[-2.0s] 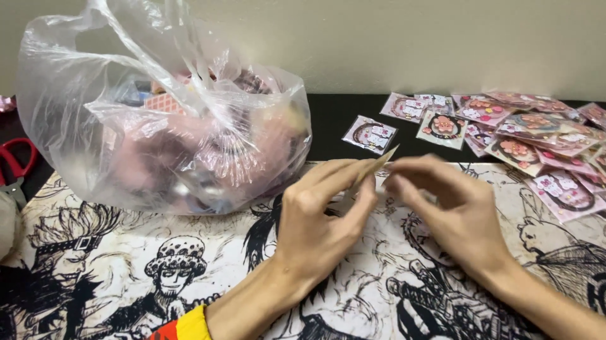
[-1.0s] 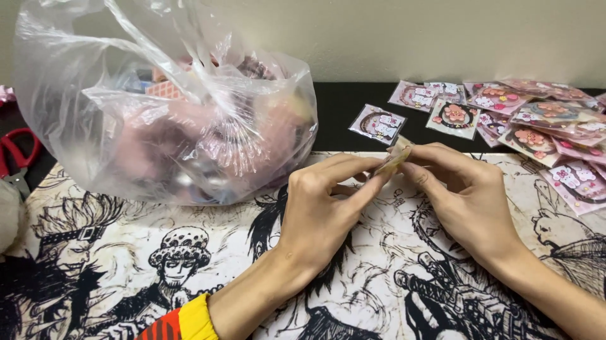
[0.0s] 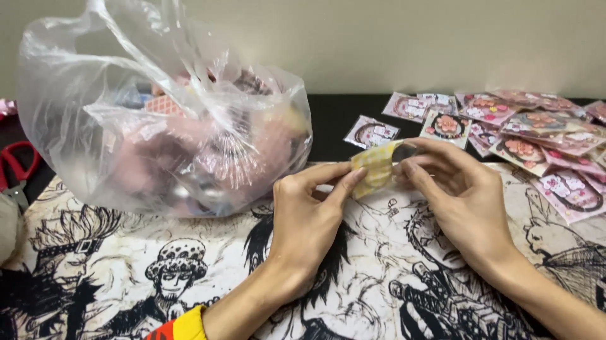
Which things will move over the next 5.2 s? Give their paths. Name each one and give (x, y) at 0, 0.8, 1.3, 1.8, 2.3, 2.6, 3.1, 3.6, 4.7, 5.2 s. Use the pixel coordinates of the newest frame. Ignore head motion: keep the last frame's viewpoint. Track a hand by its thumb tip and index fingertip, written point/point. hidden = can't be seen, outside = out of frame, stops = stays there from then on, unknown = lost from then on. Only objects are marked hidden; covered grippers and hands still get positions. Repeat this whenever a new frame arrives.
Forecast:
yellow checkered packet: (375, 168) (375, 171) (374, 171) (382, 177) (377, 185) (364, 224) (370, 210) (378, 204) (404, 245) (406, 246)
black hair tie: (403, 151) (408, 152) (462, 172) (446, 194) (438, 195) (419, 212) (437, 195) (446, 187) hidden hidden
left hand: (363, 175)/(359, 163) (354, 179)/(356, 166) (356, 177)/(343, 139) (366, 182)/(351, 140) (362, 171)/(352, 140) (382, 191)/(382, 169) (363, 179)/(371, 164) (365, 184)/(368, 169) (396, 232)/(400, 225) (407, 237)/(409, 211)
right hand: (410, 173)/(409, 143) (420, 176)/(390, 175) (468, 145)/(462, 146) (405, 177)/(391, 187) (395, 189)/(386, 194) (375, 216)/(367, 216) (392, 181)/(382, 198) (405, 173)/(396, 165) (368, 260)/(365, 196) (374, 269)/(358, 208)

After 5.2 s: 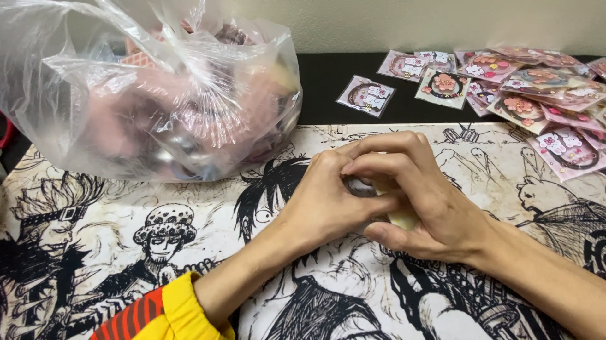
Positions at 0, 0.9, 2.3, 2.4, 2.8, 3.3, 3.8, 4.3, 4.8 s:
yellow checkered packet: (400, 208) (390, 162) (120, 52) (78, 106) stops
yellow checkered packet: (544, 80) hidden hidden hidden hidden hidden hidden (393, 154) (375, 136)
clear plastic bag of packets: (156, 89) (156, 89) (141, 94) (148, 100) (150, 95) stops
left hand: (401, 197)/(404, 172) (366, 135)/(362, 117) outside outside unknown
right hand: (367, 229)/(351, 169) (433, 107)/(400, 133) (84, 28)/(66, 2) (90, 25)/outside (431, 98)/(414, 75) (529, 129)/(548, 65) (484, 128)/(495, 95) (420, 128)/(423, 115) (397, 148)/(399, 114)

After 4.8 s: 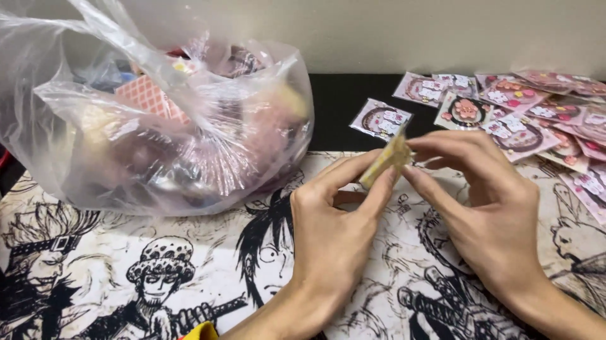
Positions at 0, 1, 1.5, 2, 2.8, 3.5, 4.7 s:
yellow checkered packet: (388, 161) (401, 168) (397, 168) (388, 164) (388, 157) (385, 161) (399, 161)
blue hair tie: hidden hidden hidden hidden (432, 136) (493, 163) (458, 182)
left hand: (398, 179)/(394, 151) (410, 182)/(395, 147) (395, 178)/(384, 151) (391, 172)/(380, 148) (366, 160)/(361, 145) (366, 160)/(349, 131) (380, 160)/(337, 114)
right hand: (413, 176)/(416, 141) (420, 174)/(420, 138) (422, 167)/(419, 138) (416, 172)/(415, 136) (441, 160)/(435, 143) (511, 126)/(494, 135) (414, 167)/(402, 184)

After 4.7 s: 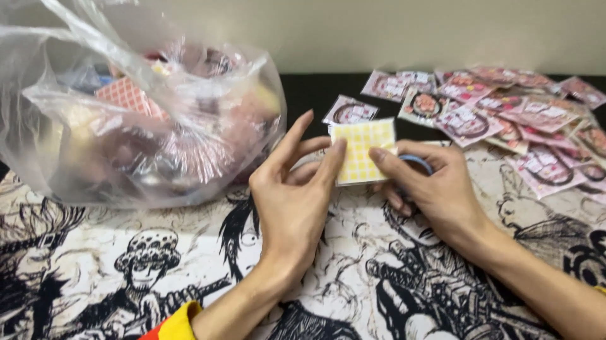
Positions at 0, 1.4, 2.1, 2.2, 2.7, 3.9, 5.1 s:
yellow checkered packet: (364, 151) (379, 197) (384, 188) (384, 190) (386, 188) (309, 80) hidden
clear plastic bag of packets: (137, 115) (137, 115) (137, 115) (137, 115) (137, 115) (163, 122) (126, 111)
blue hair tie: (415, 167) (399, 180) (392, 180) (391, 180) (386, 180) (299, 86) hidden
left hand: (344, 149)/(308, 111) (387, 178)/(377, 164) (386, 194)/(389, 160) (390, 186)/(393, 168) (370, 173)/(372, 154) (37, 37)/outside unknown
right hand: (377, 156)/(369, 172) (366, 173)/(359, 140) (378, 170)/(360, 143) (382, 175)/(361, 144) (400, 144)/(387, 161) (339, 111)/(306, 81) (409, 155)/(402, 136)

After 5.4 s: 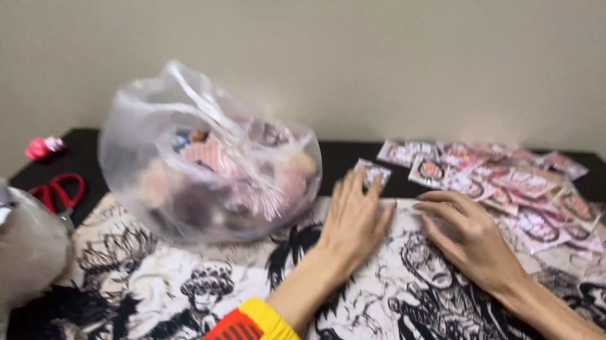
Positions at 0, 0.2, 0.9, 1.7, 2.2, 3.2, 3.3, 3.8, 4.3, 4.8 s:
pink checkered packet: (372, 174) (372, 178) (372, 173) (389, 225) (384, 225) (388, 238) (389, 238) (378, 229) (373, 218) (362, 221)
left hand: (393, 205)/(379, 171) (388, 190)/(368, 164) (380, 180)/(366, 162) (362, 215)/(384, 218) (370, 227)/(379, 215) (387, 248)/(387, 220) (387, 246)/(388, 219) (377, 237)/(368, 204) (378, 232)/(373, 208) (367, 227)/(362, 207)
right hand: (423, 228)/(416, 208) (358, 339)/(348, 331) outside outside outside outside outside outside (390, 230)/(386, 209) (389, 236)/(382, 212)

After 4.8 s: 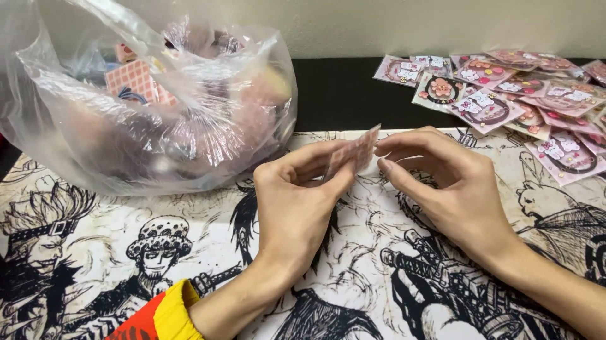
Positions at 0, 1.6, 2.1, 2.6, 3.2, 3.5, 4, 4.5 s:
pink checkered packet: (352, 157) (351, 151) (325, 155) (333, 159) (348, 165) (384, 155) (375, 129) (391, 145)
left hand: (358, 164)/(353, 137) (380, 174)/(334, 107) (364, 162)/(352, 142) (369, 165)/(361, 147) (385, 184)/(376, 145) (396, 183)/(387, 143) (348, 145)/(346, 133) (360, 156)/(345, 119)
right hand: (387, 174)/(379, 143) (407, 160)/(399, 139) (339, 312)/(321, 290) unknown

